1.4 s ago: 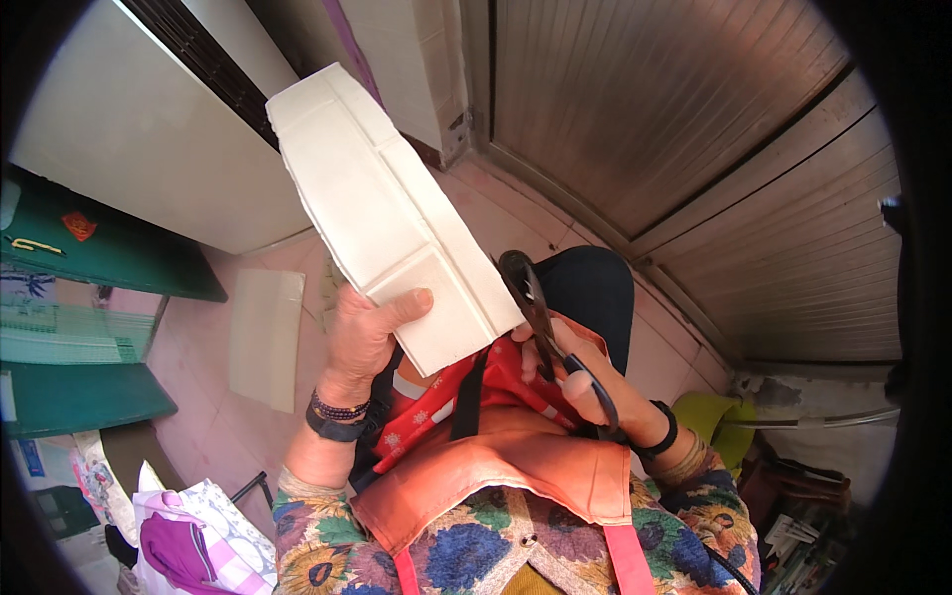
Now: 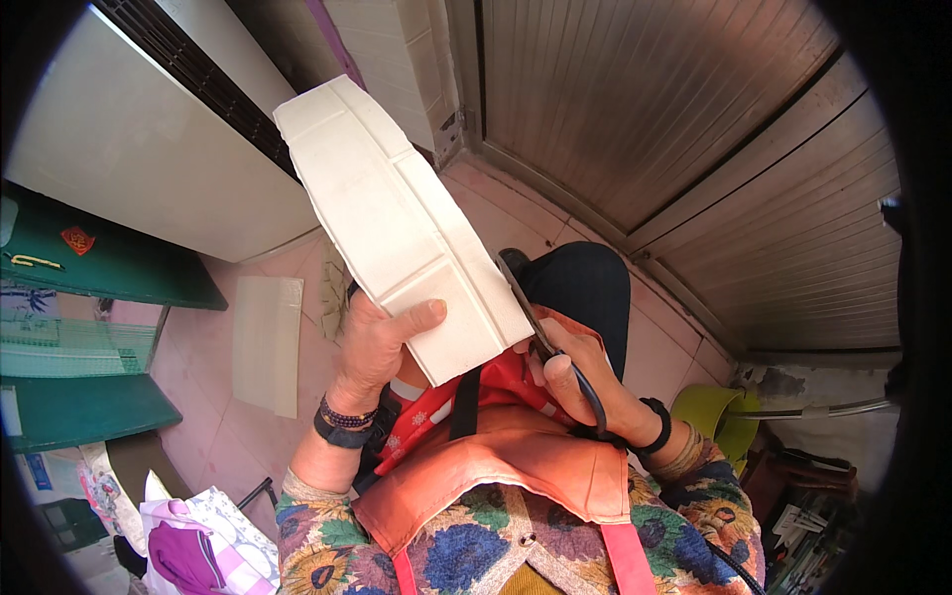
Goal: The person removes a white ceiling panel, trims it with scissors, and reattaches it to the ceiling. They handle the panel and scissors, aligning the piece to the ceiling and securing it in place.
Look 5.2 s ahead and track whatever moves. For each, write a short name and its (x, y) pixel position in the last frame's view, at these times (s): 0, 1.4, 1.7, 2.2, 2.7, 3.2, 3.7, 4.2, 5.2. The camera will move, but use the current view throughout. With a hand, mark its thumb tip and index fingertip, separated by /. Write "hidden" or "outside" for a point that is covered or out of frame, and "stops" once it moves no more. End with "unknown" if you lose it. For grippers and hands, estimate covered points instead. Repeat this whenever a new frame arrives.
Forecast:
white embossed foam panel strip: (399, 226) (371, 216) (394, 212) (419, 215) (473, 252) (489, 287) (534, 326) (521, 228) (431, 226)
black-handled scissors: (547, 345) (565, 312) (561, 292) (561, 285) (569, 273) (565, 274) (573, 254) (644, 169) (491, 305)
left hand: (441, 305)/(435, 259) (424, 305)/(411, 254) (447, 322)/(447, 279) (467, 322)/(469, 269) (377, 271)/(428, 242) (421, 305)/(438, 265) (450, 307)/(438, 229) (452, 235)/(446, 203) (352, 266)/(351, 233)
right hand: (555, 365)/(525, 345) (551, 352)/(533, 296) (518, 308)/(529, 268) (515, 296)/(524, 268) (528, 289)/(532, 266) (531, 280)/(532, 261) (555, 289)/(527, 267) (607, 173)/(598, 146) (472, 322)/(484, 298)

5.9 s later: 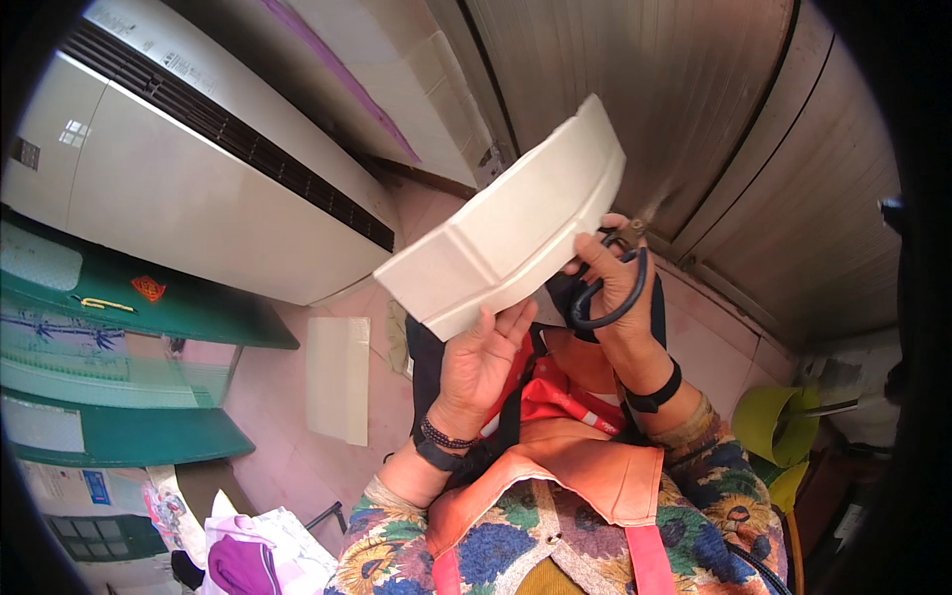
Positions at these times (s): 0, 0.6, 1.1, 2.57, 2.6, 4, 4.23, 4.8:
white embossed foam panel strip: (518, 223) (542, 265) (552, 252) (541, 267) (544, 266) (513, 224) (522, 226) (550, 215)
black-handled scissors: (622, 253) (654, 283) (668, 269) (663, 267) (665, 267) (527, 199) (538, 202) (566, 261)
left hand: (479, 308)/(492, 276) (449, 322)/(479, 295) (488, 334)/(498, 312) (479, 308)/(476, 292) (476, 307)/(473, 292) (481, 231)/(480, 231) (480, 233)/(480, 232) (486, 224)/(487, 221)
right hand: (585, 237)/(601, 219) (614, 268)/(638, 249) (630, 254)/(652, 233) (637, 261)/(642, 249) (637, 264)/(642, 250) (524, 216)/(533, 197) (532, 224)/(538, 203) (579, 274)/(570, 253)

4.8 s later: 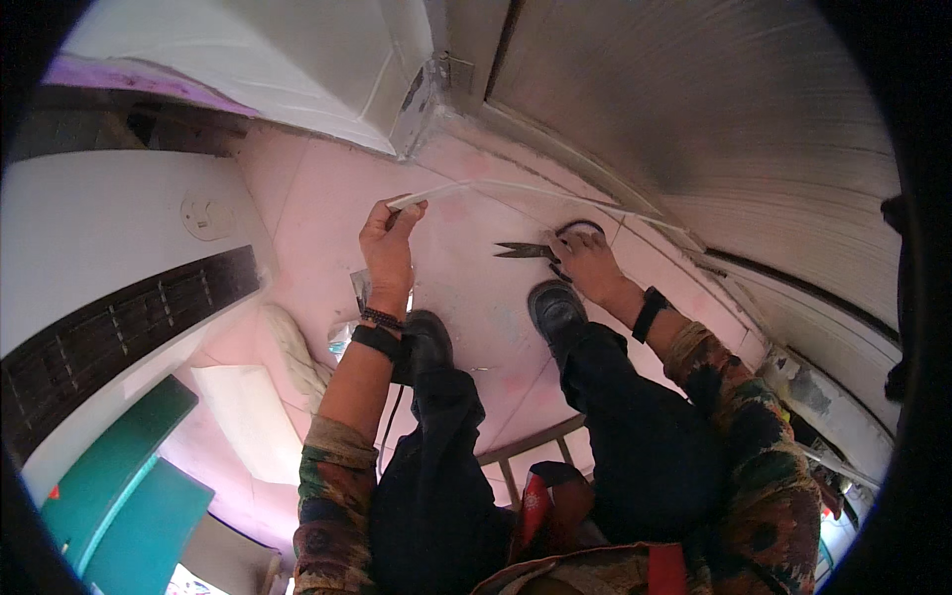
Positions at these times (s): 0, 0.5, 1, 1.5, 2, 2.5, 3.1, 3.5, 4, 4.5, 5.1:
white embossed foam panel strip: (538, 190) (537, 156) (542, 138) (539, 126) (541, 123) (554, 139) (552, 139) (551, 136) (552, 135) (549, 135) (561, 150)
black-handled scissors: (550, 250) (524, 263) stops
left hand: (416, 208)/(416, 200) (425, 184)/(423, 181) (418, 168)/(416, 161) (426, 159)/(428, 158) (424, 154)/(428, 155) (429, 153)/(433, 153) (429, 167)/(434, 165) (425, 161)/(432, 160) (425, 152)/(433, 156) (429, 162)/(442, 169) (418, 151)/(439, 142)
right hand: (565, 263)/(552, 231) (442, 184)/(439, 140) (433, 150)/(439, 136) (424, 147)/(437, 139) (422, 143)/(443, 138) (429, 136)/(443, 125) (428, 148)/(442, 142) (424, 139)/(439, 128) (423, 137)/(439, 132) stops

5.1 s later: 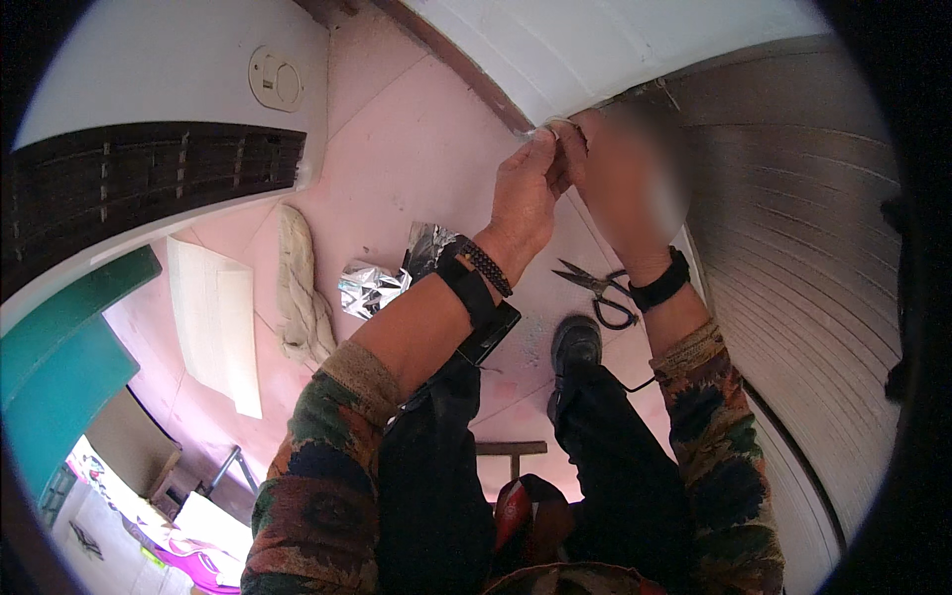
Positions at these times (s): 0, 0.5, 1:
white embossed foam panel strip: (677, 208) (676, 215) (660, 191)

